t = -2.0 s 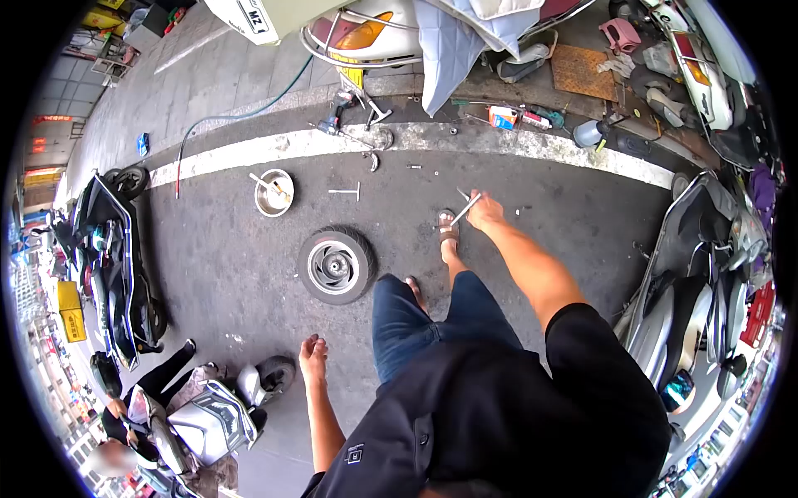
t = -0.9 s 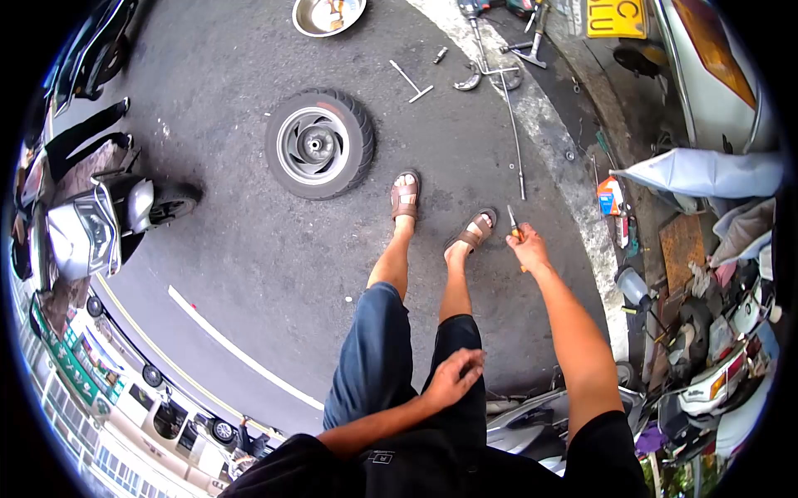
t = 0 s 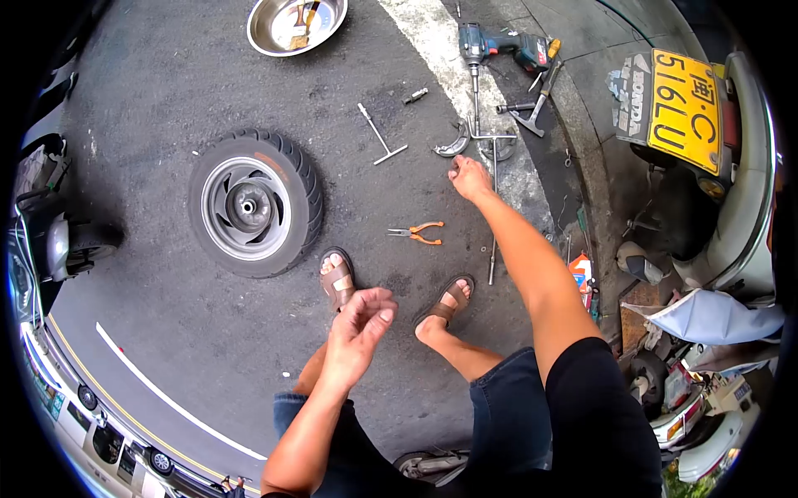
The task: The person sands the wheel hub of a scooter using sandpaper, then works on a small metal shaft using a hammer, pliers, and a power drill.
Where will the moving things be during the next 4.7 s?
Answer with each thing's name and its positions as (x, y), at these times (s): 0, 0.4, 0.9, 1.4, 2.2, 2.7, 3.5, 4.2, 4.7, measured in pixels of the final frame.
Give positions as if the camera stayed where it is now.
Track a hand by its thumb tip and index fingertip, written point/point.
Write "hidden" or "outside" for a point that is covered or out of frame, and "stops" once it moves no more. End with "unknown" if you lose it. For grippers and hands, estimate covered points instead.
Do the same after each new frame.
scooter wheel with black tire: (254, 204) (254, 204) (254, 204) (254, 204) (254, 204) (254, 204) (250, 207) (241, 216) (207, 306)
piece of reddish sandpaper: hidden hidden hidden hidden (399, 138) (337, 212) (253, 258) (254, 261) (201, 328)
metal socket extension bar: (475, 100) (476, 109) (471, 174) stops
left hand: (383, 309)/(381, 292) (240, 311)/(247, 275) (269, 379)/(255, 348) (249, 376)/(233, 362) (277, 438)/(254, 426) (239, 383)/(239, 376) (261, 280)/(279, 259) (248, 297)/(270, 273) (181, 350)/(161, 346)
right hand: (452, 172)/(456, 166) (470, 72)/(483, 70) (491, 99)/(498, 93) (480, 64)/(488, 54) (412, 128)/(407, 121) (347, 211)/(341, 203) (264, 258)/(254, 258) (255, 269)/(251, 257) (199, 327)/(193, 326)

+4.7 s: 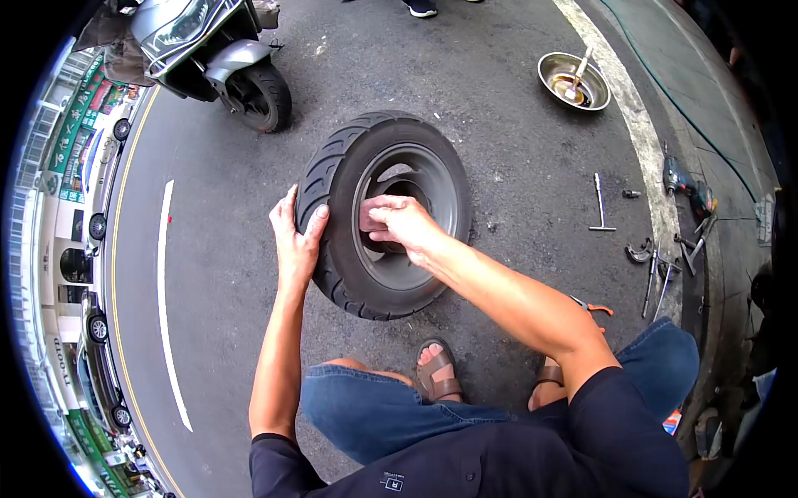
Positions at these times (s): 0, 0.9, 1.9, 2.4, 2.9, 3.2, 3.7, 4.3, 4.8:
scooter wheel with black tire: (384, 214) (429, 190) (415, 183) (420, 182) (417, 181) (421, 180) (427, 166) (410, 185) (418, 177)
piece of reddish sandpaper: (372, 215) (449, 230) (444, 199) (431, 225) (444, 182) stops
left hand: (323, 206)/(293, 186) (437, 157)/(373, 119) (404, 128)/(355, 107) (415, 141)/(369, 103) (410, 123)/(369, 88) (414, 123)/(375, 88) (425, 156)/(358, 106) (392, 132)/(347, 99) (404, 110)/(358, 82)
right hand: (373, 211)/(361, 207) (454, 238)/(443, 221) (460, 212)/(436, 199) (446, 235)/(430, 215) (461, 201)/(440, 190) (466, 203)/(444, 187) (466, 210)/(445, 182) (457, 200)/(434, 187) (458, 200)/(437, 185)

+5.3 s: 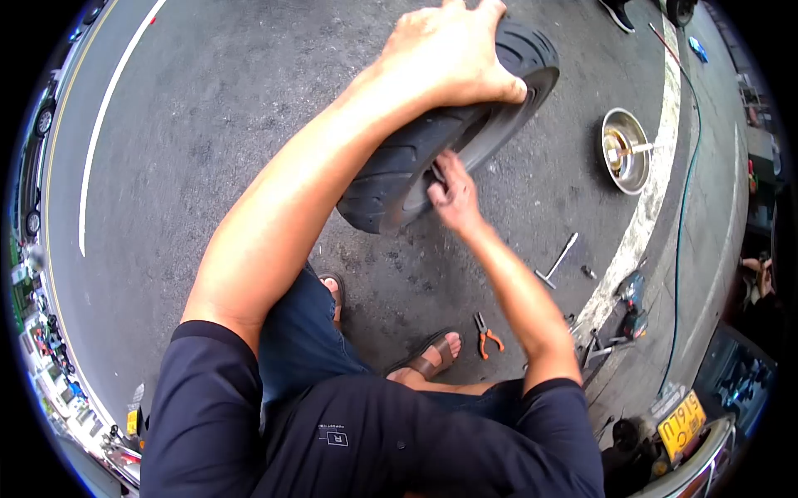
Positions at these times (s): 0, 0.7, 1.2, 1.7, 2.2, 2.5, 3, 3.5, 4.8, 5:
scooter wheel with black tire: (443, 134) (398, 177) (392, 132) (404, 130) (426, 154) (385, 174) (391, 150) (413, 136) (403, 135) (424, 120)
piece of reddish sandpaper: (438, 173) (375, 194) (431, 155) (420, 170) (409, 169) (408, 179) (391, 187) (411, 153) (435, 140) (415, 135)
left hand: (513, 79)/(481, 2) (381, 155)/(362, 49) (416, 70)/outside (464, 65)/outside (382, 187)/(344, 68) (410, 133)/(388, 34) (452, 80)/(408, 9) (376, 179)/(320, 66) (396, 160)/(348, 38) (382, 171)/(337, 68)
right hand: (445, 177)/(438, 144) (373, 209)/(369, 173) (430, 169)/(417, 146) (425, 182)/(414, 150) (398, 190)/(397, 155) (408, 197)/(398, 170) (399, 192)/(390, 162) (416, 169)/(413, 136) (433, 159)/(423, 127) (408, 149)/(410, 117)

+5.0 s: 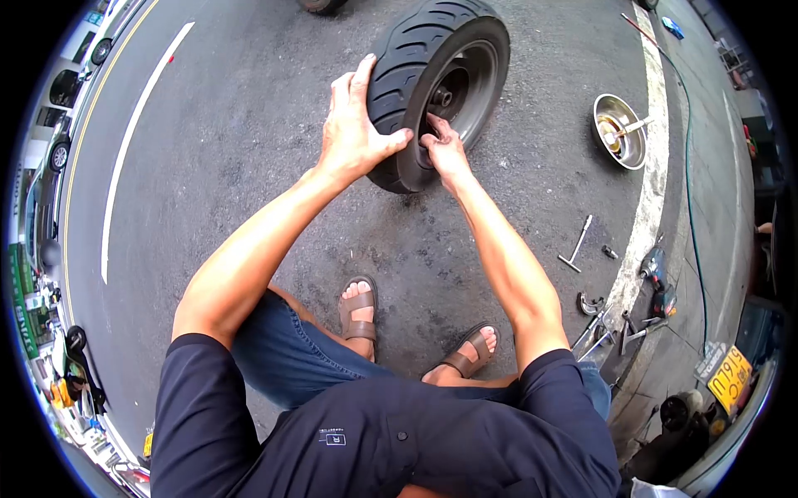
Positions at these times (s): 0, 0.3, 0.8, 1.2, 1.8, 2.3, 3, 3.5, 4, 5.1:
scooter wheel with black tire: (436, 95) (397, 139) (398, 121) (405, 120) (416, 119) (380, 140) (395, 126) (390, 123) (395, 125) (326, 143)
piece of reddish sandpaper: (430, 128) (393, 174) (430, 124) (407, 156) (439, 137) (380, 175) (418, 143) (402, 115) (392, 161) (632, 329)
left hand: (409, 140)/(369, 61) (396, 108)/(382, 38) (405, 44)/(382, 8) (415, 48)/(392, 10) (420, 73)/(380, 9) (376, 118)/(353, 45) (410, 53)/(393, 12) (403, 53)/(387, 8) (405, 59)/(388, 12) (260, 114)/(249, 105)
right hand: (426, 140)/(425, 115) (393, 185)/(390, 158) (439, 147)/(421, 128) (420, 169)/(406, 142) (447, 156)/(434, 127) (378, 189)/(372, 161) (425, 156)/(414, 131) (391, 120)/(383, 109) (396, 176)/(383, 146) (632, 333)/(632, 326)

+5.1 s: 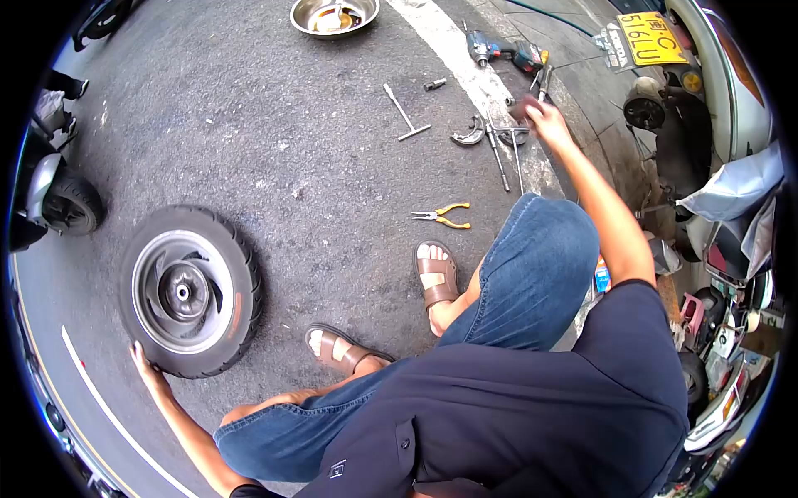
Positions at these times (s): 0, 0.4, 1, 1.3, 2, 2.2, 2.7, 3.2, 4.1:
small metal shaft: (435, 83) (435, 83) (429, 96) (330, 118) (285, 192) (322, 231) hidden hidden hidden
left hand: (139, 342)/(132, 342) (220, 362)/(211, 363) (244, 303)/(228, 272) (288, 198)/(270, 162) (292, 211)/(272, 192) (333, 251)/(312, 232) unknown
right hand: (522, 112)/(516, 107) (493, 151)/(497, 145) (427, 99)/(432, 91) (339, 127)/(339, 106) (299, 171)/(304, 171) (342, 205)/(341, 210) unknown

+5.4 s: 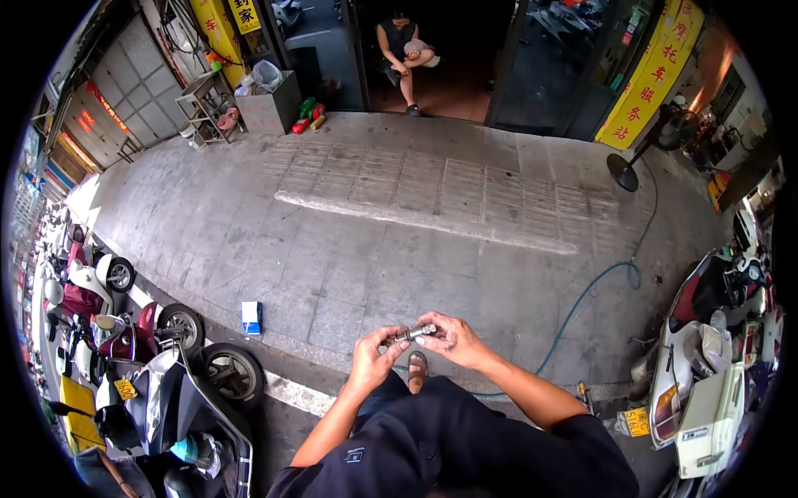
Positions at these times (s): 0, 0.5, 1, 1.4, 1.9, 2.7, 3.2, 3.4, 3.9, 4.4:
small metal shaft: (410, 334) (443, 133) (487, 68) (475, 41) (484, 26) (488, 16) (506, 11) (519, 16) (544, 27) (555, 30)
left hand: (407, 345)/(401, 331) (438, 138)/(436, 133) (405, 120)/(402, 124) (402, 114)/(400, 120) (462, 27)/(462, 28) (486, 16)/(487, 18) (504, 12)/(505, 13) (516, 15)/(517, 16) (557, 17)/(558, 19) (576, 19)/(577, 18)
right hand: (419, 342)/(419, 328) (447, 130)/(447, 134) (488, 67)/(487, 70) (474, 40)/(475, 43) (482, 25)/(484, 27) (486, 14)/(488, 14) (506, 9)/(507, 9) (518, 14)/(519, 15) (545, 26)/(544, 28) (556, 29)/(555, 31)

